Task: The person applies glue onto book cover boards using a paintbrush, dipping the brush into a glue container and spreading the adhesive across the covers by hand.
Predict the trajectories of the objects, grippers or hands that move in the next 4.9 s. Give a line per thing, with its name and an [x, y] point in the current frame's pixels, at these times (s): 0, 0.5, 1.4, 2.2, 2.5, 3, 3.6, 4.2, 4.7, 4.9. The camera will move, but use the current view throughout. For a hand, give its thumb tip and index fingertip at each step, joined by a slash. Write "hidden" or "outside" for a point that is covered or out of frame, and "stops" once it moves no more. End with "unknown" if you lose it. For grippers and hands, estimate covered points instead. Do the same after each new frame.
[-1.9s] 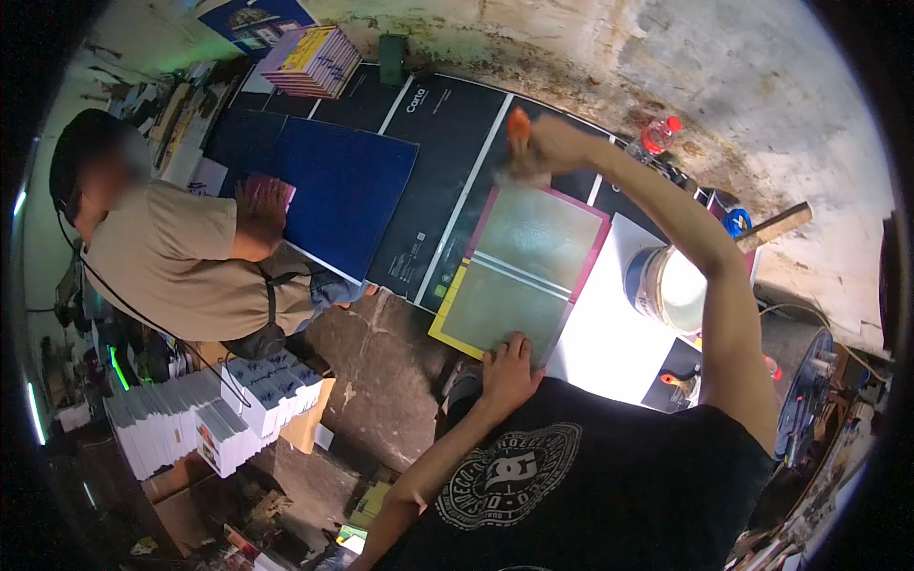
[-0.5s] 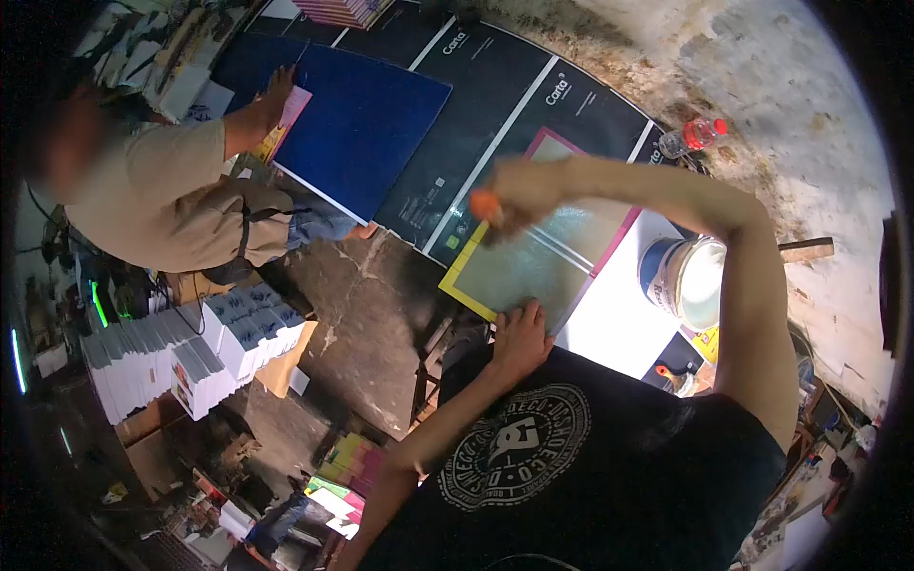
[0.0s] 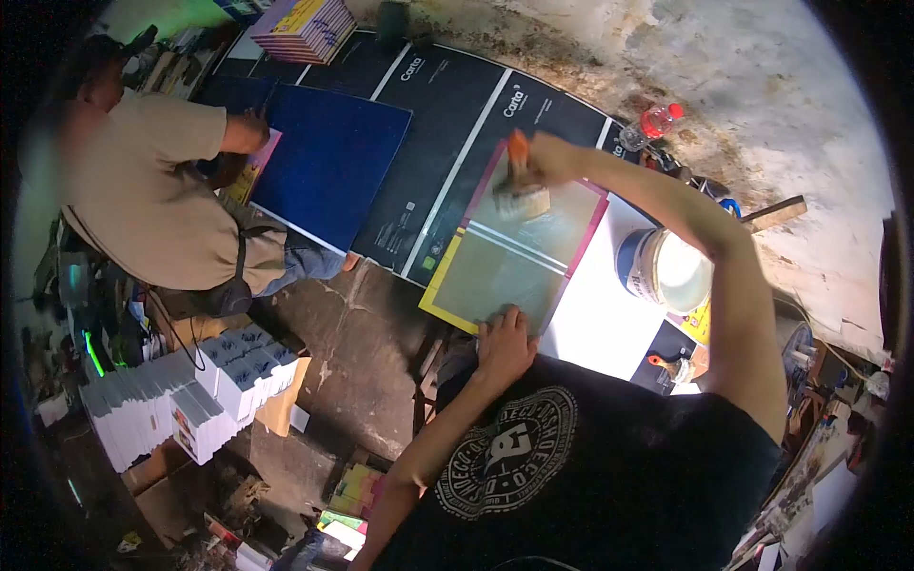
wide paintbrush with orange-tipped handle: [520, 178] [595, 126] [469, 180] [527, 285] [422, 249] [401, 267] [440, 279] [389, 332] [364, 334] [427, 280]
left hand: [536, 340]/[519, 315] [535, 337]/[519, 312] [536, 338]/[518, 314] [576, 189]/[551, 187] [575, 194]/[557, 179] [566, 198]/[552, 182] [562, 204]/[552, 188] [560, 206]/[550, 188] [559, 211]/[550, 191] [566, 208]/[557, 186]
right hand: [518, 189]/[521, 174] [584, 133]/[592, 127] [488, 207]/[495, 188] [531, 289]/[527, 272] [422, 268]/[421, 239] [410, 272]/[412, 244] [441, 287]/[450, 258] [390, 342]/[389, 318] [372, 343]/[371, 316] [433, 283]/[433, 250]

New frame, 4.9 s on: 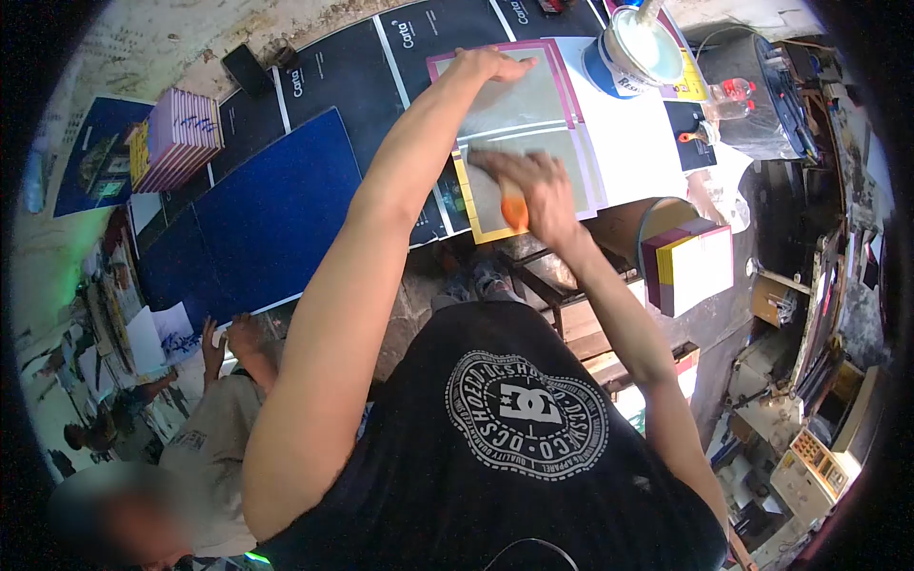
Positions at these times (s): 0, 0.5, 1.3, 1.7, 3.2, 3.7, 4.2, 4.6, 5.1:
wide paintbrush with orange-tipped handle: [503, 186] [560, 282] [591, 177] [616, 175] [629, 45] [677, 187] [738, 180] [649, 71] [374, 186]
book cover board with pink and yellow edges: [514, 131] [514, 131] [514, 131] [514, 131] [512, 134] [502, 132] [354, 199] [351, 208] [312, 236]
left hand: [535, 61]/[506, 57] [491, 83]/[480, 76] [507, 225]/[487, 202] [509, 222]/[488, 200] [447, 140]/[426, 138] [436, 149]/[433, 150] [307, 217]/[304, 218] [330, 228]/[313, 226] [398, 243]/[363, 247]
right hand: [509, 184]/[485, 155] [559, 291]/[554, 273] [578, 168]/[587, 170] [608, 166]/[614, 171] [620, 36]/[626, 41] [672, 175]/[675, 181] [750, 177]/[743, 179] [656, 72]/[647, 62] [365, 190]/[369, 181]

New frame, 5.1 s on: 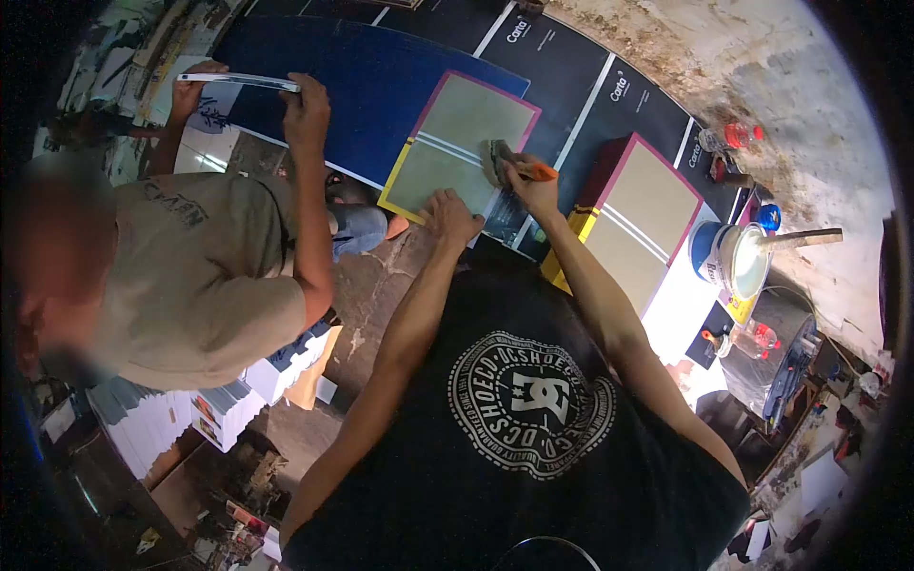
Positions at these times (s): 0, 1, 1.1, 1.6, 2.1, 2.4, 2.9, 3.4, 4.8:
wide paintbrush with orange-tipped handle: [516, 167] [834, 226] [801, 258] [754, 296] [748, 330] [789, 362] [764, 274] [773, 281] [681, 286]
book cover board with pink and yellow edges: [457, 156] [483, 146] stops
left hand: [479, 219]/[450, 195] [503, 244]/[484, 219] [515, 250]/[498, 218] [627, 242]/[593, 224] [662, 219]/[636, 184] [643, 195]/[613, 170] [538, 283]/[524, 283] [500, 295]/[479, 279] [616, 234]/[612, 244]
right hand: [508, 163]/[515, 160] [829, 219]/[840, 203] [804, 253]/[811, 237] [763, 304]/[759, 291] [755, 343]/[753, 328] [792, 385]/[794, 367] [767, 269]/[766, 276] [778, 272]/[773, 281] [677, 269]/[676, 275]

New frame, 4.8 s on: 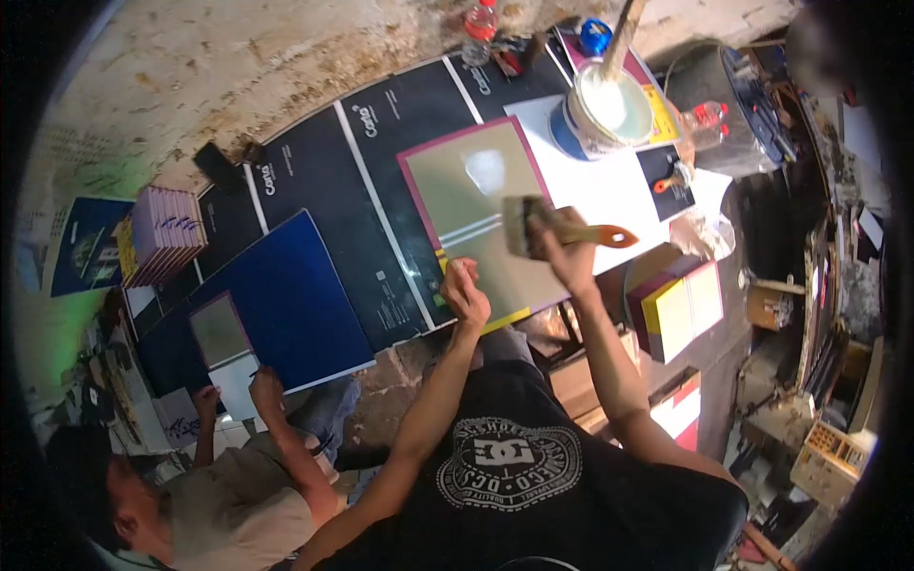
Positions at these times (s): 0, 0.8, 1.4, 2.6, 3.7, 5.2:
wide paintbrush with orange-tipped handle: [560, 231] [647, 238] [500, 171] [543, 118] [571, 231] [570, 199]
right hand: [538, 226]/[546, 227] [631, 222]/[631, 224] [502, 173]/[484, 157] [532, 123]/[530, 114] [550, 222]/[558, 222] [556, 201]/[556, 196]

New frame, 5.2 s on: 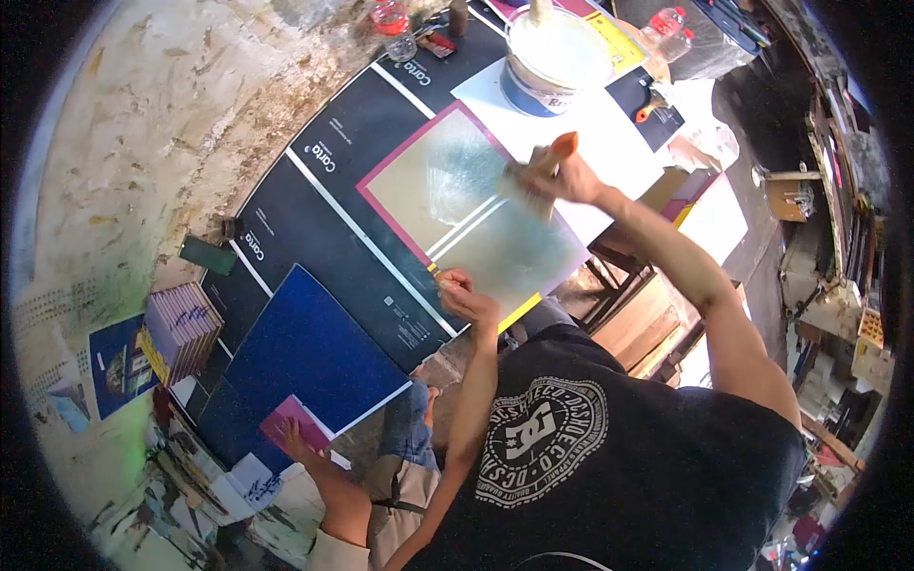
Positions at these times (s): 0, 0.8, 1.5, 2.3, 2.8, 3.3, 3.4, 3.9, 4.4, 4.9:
wide paintbrush with orange-tipped handle: [543, 171] [411, 166] [378, 171] [387, 195] [490, 113] [389, 270] [392, 238] [436, 228] [434, 276] [459, 299]
left hand: [442, 280]/[463, 284] [448, 283]/[468, 279] [448, 282]/[468, 281] [451, 276]/[468, 278] [277, 195]/[302, 178] [470, 118]/[442, 152] [469, 117]/[450, 143] [471, 117]/[455, 121] [469, 125]/[451, 120] [470, 132]/[448, 127]
right hand: [529, 179]/[528, 172] [407, 178]/[409, 158] [387, 197]/[390, 179] [393, 215]/[394, 191] [471, 125]/[462, 113] [408, 271]/[386, 256] [402, 228]/[384, 213] [447, 242]/[427, 218] [448, 279]/[425, 268] [467, 310]/[450, 297]

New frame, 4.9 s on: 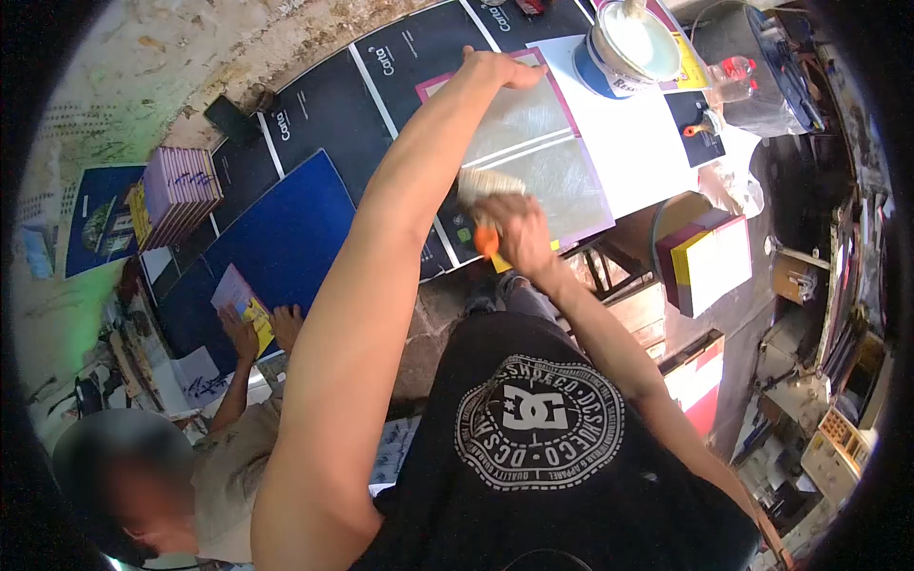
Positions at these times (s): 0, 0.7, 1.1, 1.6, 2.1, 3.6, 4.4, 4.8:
wide paintbrush with orange-tipped handle: [488, 211] [502, 248] [509, 280] [524, 298] [529, 303] [588, 254] [686, 212] [596, 160]
right hand: [492, 225]/[480, 206] [506, 257]/[489, 233] [514, 290]/[497, 274] [531, 303]/[513, 285] [536, 297]/[512, 277] [601, 256]/[579, 255] [684, 196]/[686, 217] [588, 149]/[597, 156]

